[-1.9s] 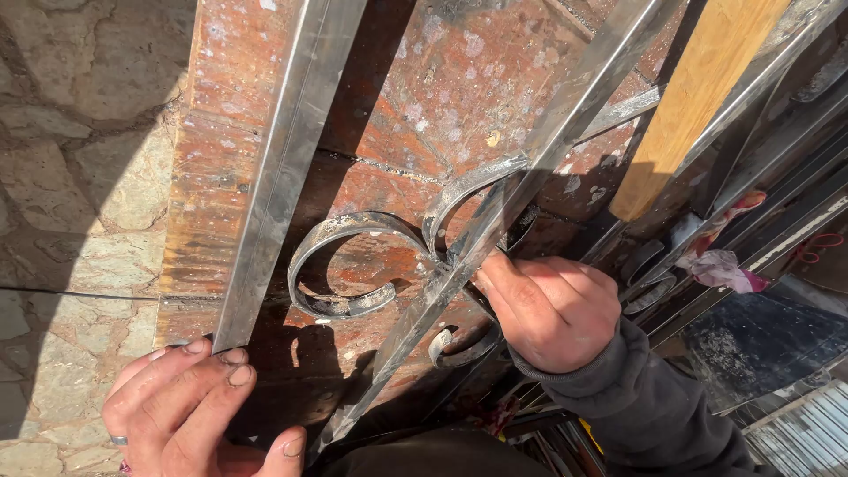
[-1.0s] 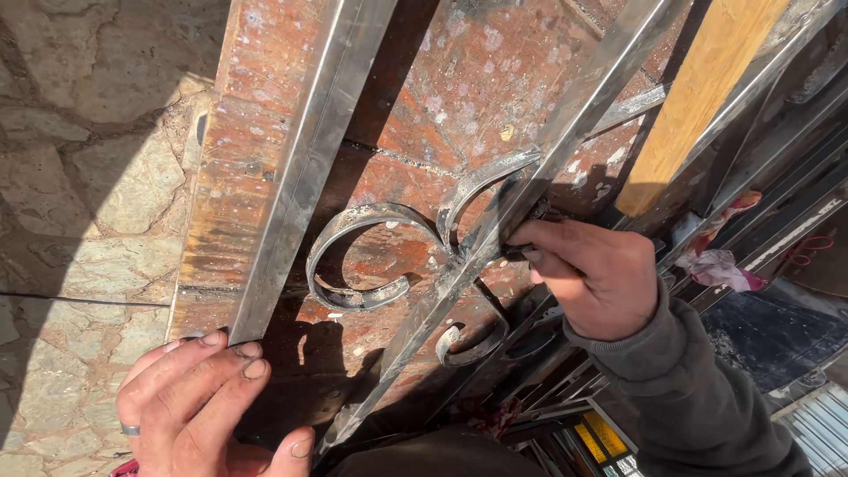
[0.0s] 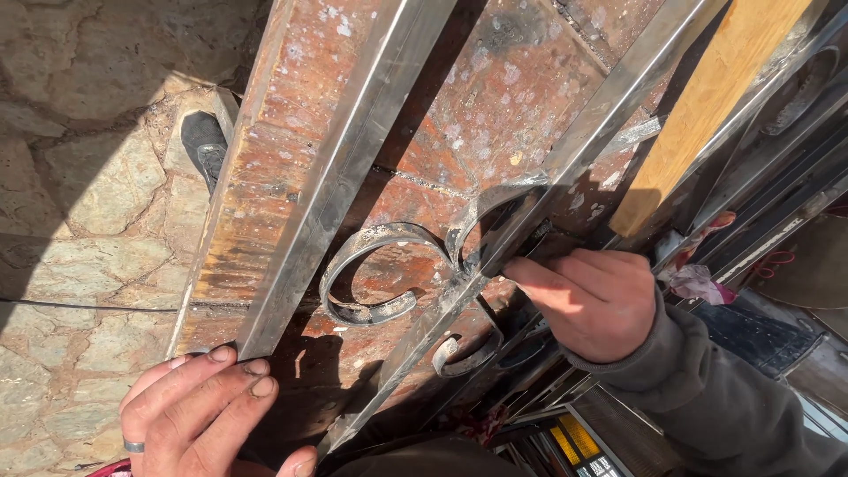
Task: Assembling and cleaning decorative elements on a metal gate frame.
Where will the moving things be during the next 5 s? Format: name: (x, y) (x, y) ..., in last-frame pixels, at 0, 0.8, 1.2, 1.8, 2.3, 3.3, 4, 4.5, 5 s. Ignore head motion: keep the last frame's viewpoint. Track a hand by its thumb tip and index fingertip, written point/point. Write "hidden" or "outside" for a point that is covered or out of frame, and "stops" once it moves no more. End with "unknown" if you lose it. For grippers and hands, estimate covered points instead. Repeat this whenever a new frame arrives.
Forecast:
small dark piece of sandpaper: (504, 266) (510, 255) (515, 254) (520, 253) (538, 247) (546, 236) (517, 264) hidden hidden
left hand: (321, 441)/(266, 386) (317, 455)/(257, 393) (317, 458)/(263, 392) outside/(222, 411) outside/(201, 427) outside/(230, 413) outside/(210, 444) unknown
right hand: (532, 279)/(515, 263) (545, 280)/(514, 254) (577, 269)/(527, 243) (521, 262)/(563, 238) (530, 254)/(529, 265) (544, 242)/(558, 251) (505, 263)/(520, 279) (511, 257)/(499, 270) (502, 246)/(485, 283)

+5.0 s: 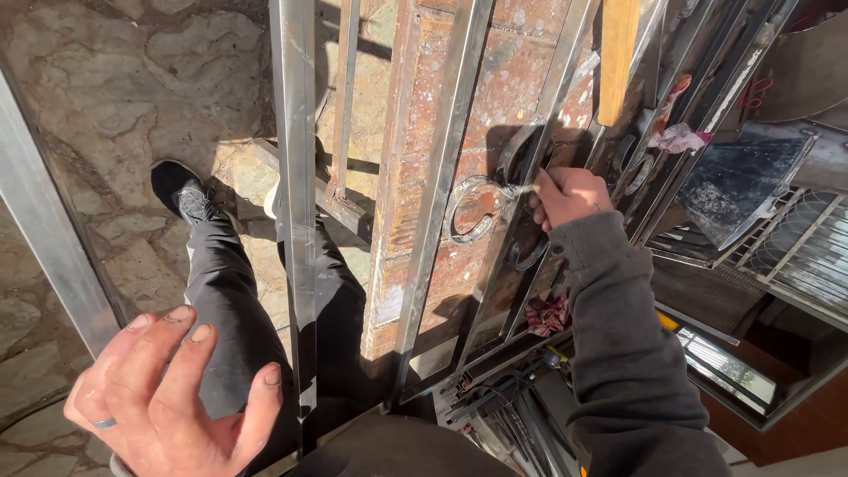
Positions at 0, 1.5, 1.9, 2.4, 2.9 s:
left hand: (267, 364)/(201, 332) (265, 376)/(214, 338) (268, 373)/(219, 335) stops
right hand: (535, 171)/(532, 197) (543, 169)/(548, 160) (543, 168)/(545, 164) (547, 164)/(548, 155) (547, 170)/(549, 170)

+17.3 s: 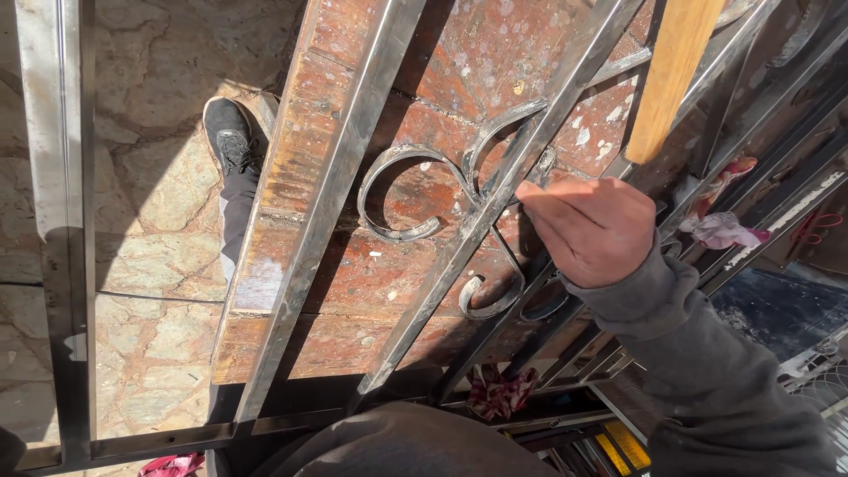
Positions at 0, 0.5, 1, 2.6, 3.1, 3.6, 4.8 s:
small dark piece of sandpaper: (522, 189) (528, 193) (542, 202) (549, 204) (539, 211) (539, 213) (615, 224)
right hand: (528, 216)/(526, 195) (529, 198)/(545, 185) (544, 208)/(554, 198) (546, 211)/(543, 219) (544, 212)/(548, 208) (547, 211)/(548, 218) (608, 229)/(596, 228)

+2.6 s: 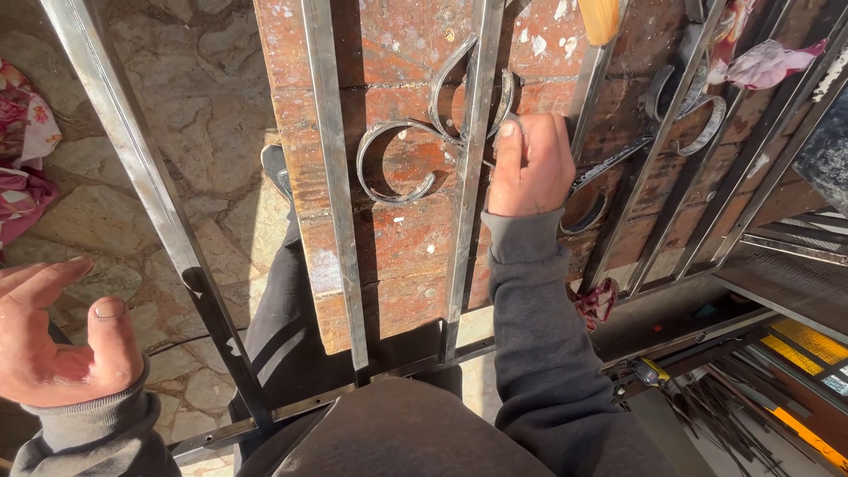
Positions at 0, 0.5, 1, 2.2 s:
small dark piece of sandpaper: (507, 122) (499, 132) (503, 133) (572, 113)
right hand: (506, 129)/(509, 137) (503, 131)/(507, 125) (509, 128)/(513, 134) (564, 121)/(560, 124)

